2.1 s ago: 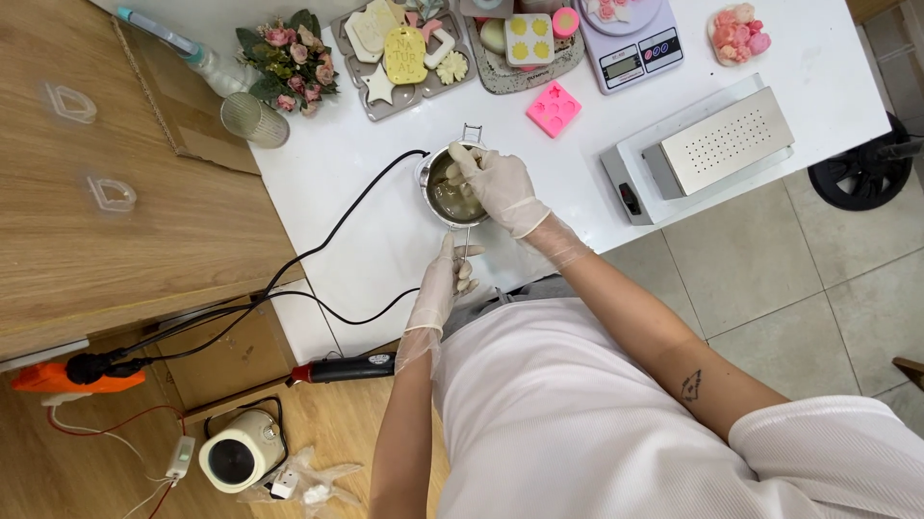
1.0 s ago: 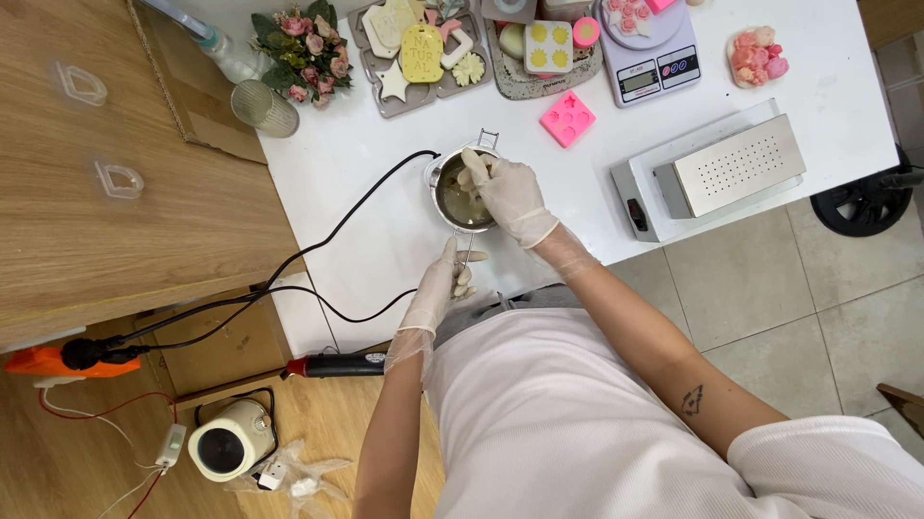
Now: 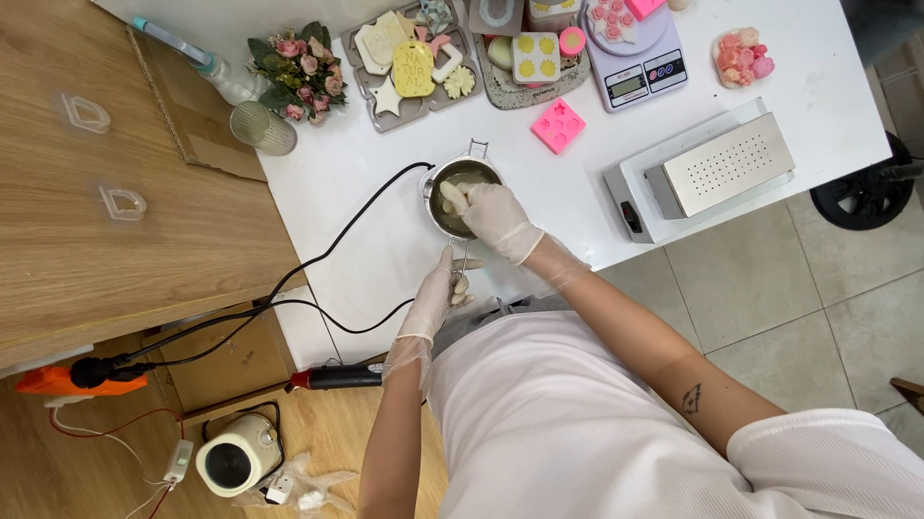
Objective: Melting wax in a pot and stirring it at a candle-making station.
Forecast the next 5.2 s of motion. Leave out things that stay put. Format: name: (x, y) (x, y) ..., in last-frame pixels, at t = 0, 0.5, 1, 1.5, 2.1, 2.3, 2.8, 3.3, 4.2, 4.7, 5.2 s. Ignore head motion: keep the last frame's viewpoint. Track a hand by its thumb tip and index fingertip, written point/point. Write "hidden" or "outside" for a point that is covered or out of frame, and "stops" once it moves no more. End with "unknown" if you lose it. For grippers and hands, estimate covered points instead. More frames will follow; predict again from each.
small gold stirring spoon: (458, 205) (473, 192) (487, 196) (496, 188) (504, 185) (498, 204) (498, 204) (498, 204) (480, 192) (490, 181) (480, 180)
right hand: (449, 184)/(454, 206) (467, 176)/(471, 203) (489, 183)/(479, 201) (496, 171)/(488, 192) (499, 173)/(502, 178) (548, 185)/(543, 184) (512, 223)/(495, 236) (530, 205)/(520, 207) (485, 172)/(479, 190) (485, 168)/(485, 179) (477, 172)/(478, 180)

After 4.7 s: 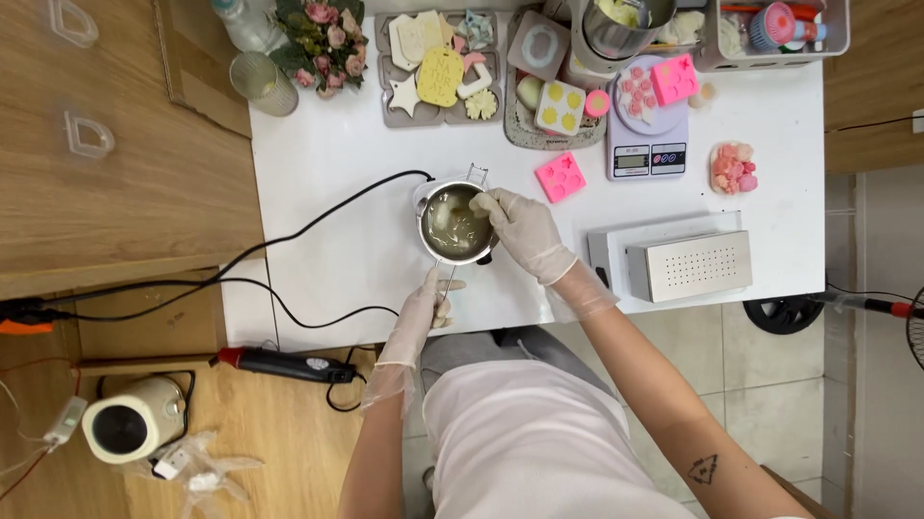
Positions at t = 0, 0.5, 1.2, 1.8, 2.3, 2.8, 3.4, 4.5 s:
small gold stirring spoon: (482, 211) (471, 206) (470, 233) (456, 227) (452, 224) (464, 217) stops
left hand: (433, 267)/(463, 287) (424, 267)/(453, 279) (447, 304)/(412, 314) (456, 300)/(419, 297) (457, 301)/(422, 293) (460, 303)/(421, 294) (455, 306)/(418, 297) (460, 320)/(419, 314)
right hand: (481, 199)/(477, 207) (472, 200)/(470, 206) (492, 233)/(478, 228) (464, 230)/(469, 228) (460, 229)/(464, 225) (471, 220)/(477, 216) (473, 224)/(478, 216) (477, 217)/(470, 217)

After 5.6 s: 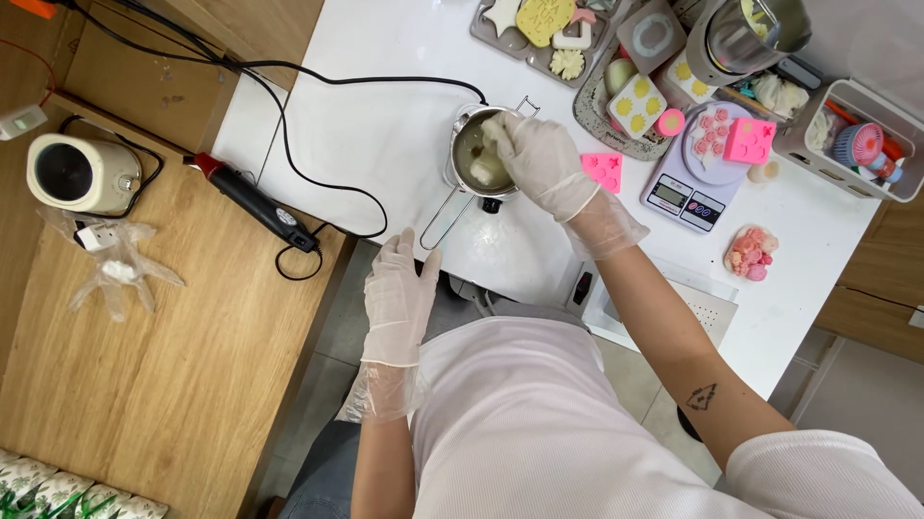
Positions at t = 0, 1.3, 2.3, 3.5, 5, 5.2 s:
small gold stirring spoon: (487, 146) (494, 142) (515, 146) (513, 144) (503, 152) (505, 143)
left hand: (437, 255)/(404, 230) (438, 258)/(402, 230) (444, 224)/(417, 191) (438, 218)/(409, 201) (436, 235)/(404, 217) (433, 239)/(397, 230)
right hand: (487, 131)/(496, 144) (484, 139)/(500, 151) (523, 135)/(520, 141) (519, 141)/(520, 146) (512, 150)/(515, 152) (511, 140)/(515, 146)

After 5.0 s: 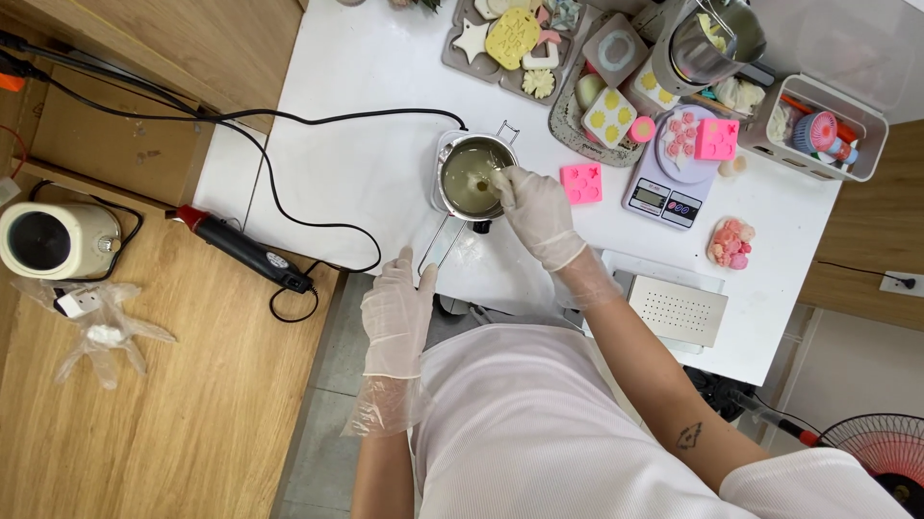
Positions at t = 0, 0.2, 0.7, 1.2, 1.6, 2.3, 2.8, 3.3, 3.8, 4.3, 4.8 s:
small gold stirring spoon: (492, 185) (494, 176) (482, 167) (479, 174) (476, 169) (467, 179) (468, 174) (466, 180) (476, 179) (458, 182) (453, 174)
left hand: (435, 269)/(400, 255) (432, 273)/(394, 268) (430, 273)/(395, 272) (428, 277)/(391, 277) (427, 278)/(394, 263) (426, 276)/(391, 261) (431, 277)/(397, 261) (431, 278)/(396, 261) (431, 278)/(396, 260) (430, 279)/(395, 262) (451, 259)/(416, 229)
right hand: (501, 182)/(504, 183) (500, 173)/(504, 179) (489, 164)/(491, 169) (487, 165)/(490, 171) (482, 169)/(489, 174) (470, 175)/(475, 181) (472, 165)/(479, 172) (471, 172)/(481, 180) (479, 172)/(480, 175) (461, 177)/(470, 180) (456, 168)/(461, 168)

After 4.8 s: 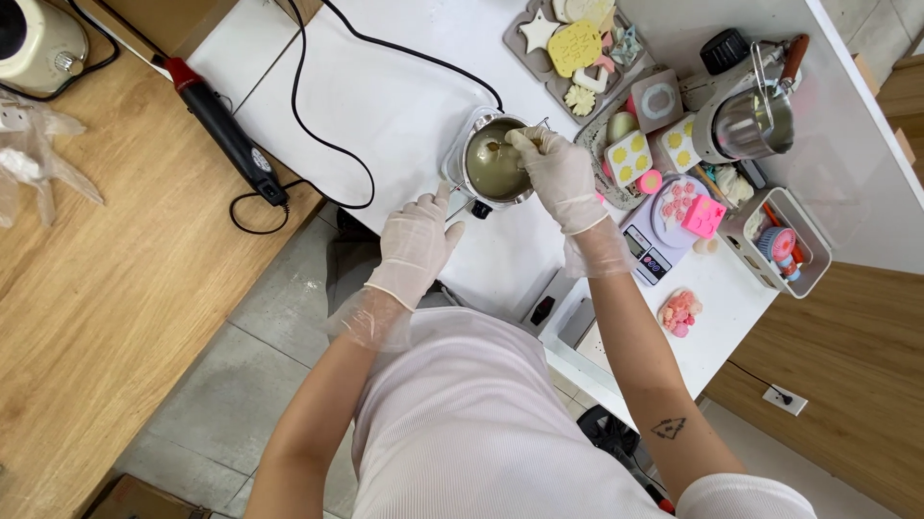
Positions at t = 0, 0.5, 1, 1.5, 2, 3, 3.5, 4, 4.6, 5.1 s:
right hand: (513, 138)/(513, 143) (518, 144)/(522, 137) (523, 161)/(529, 156) (527, 155)/(544, 158) (531, 160)/(530, 159) (526, 159)/(525, 154) (531, 158)/(529, 153) (530, 159)/(527, 153) (526, 156)/(523, 151) (524, 162)/(523, 159)

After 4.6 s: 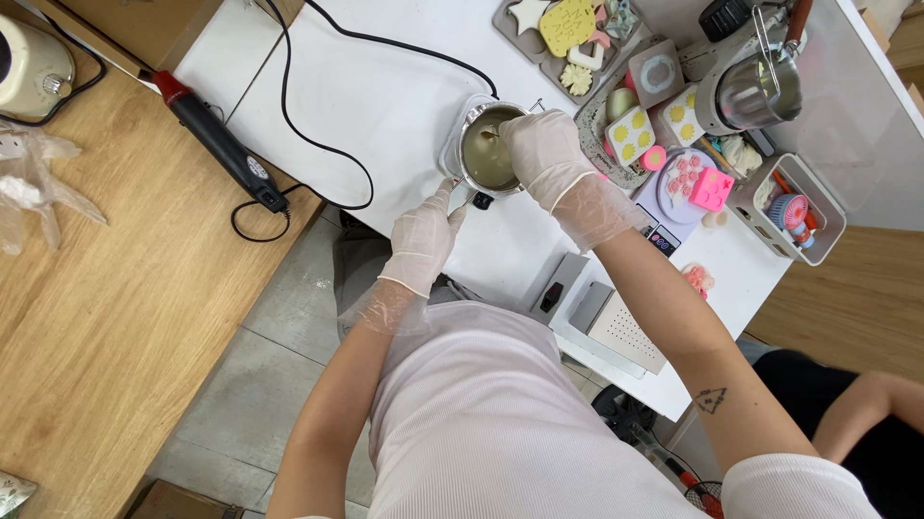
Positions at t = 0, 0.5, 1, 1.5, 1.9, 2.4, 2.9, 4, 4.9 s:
small gold stirring spoon: (495, 134) (498, 139) (500, 147) (504, 162) (502, 167) (505, 169) (502, 166) (507, 171) (516, 176)
right hand: (522, 145)/(519, 140) (521, 151)/(520, 148) (519, 155)/(524, 155) (525, 165)/(524, 162) (525, 171)/(519, 168) (526, 178)/(524, 175) (521, 175)/(520, 173) (516, 182)/(526, 182) (523, 184)/(525, 188)

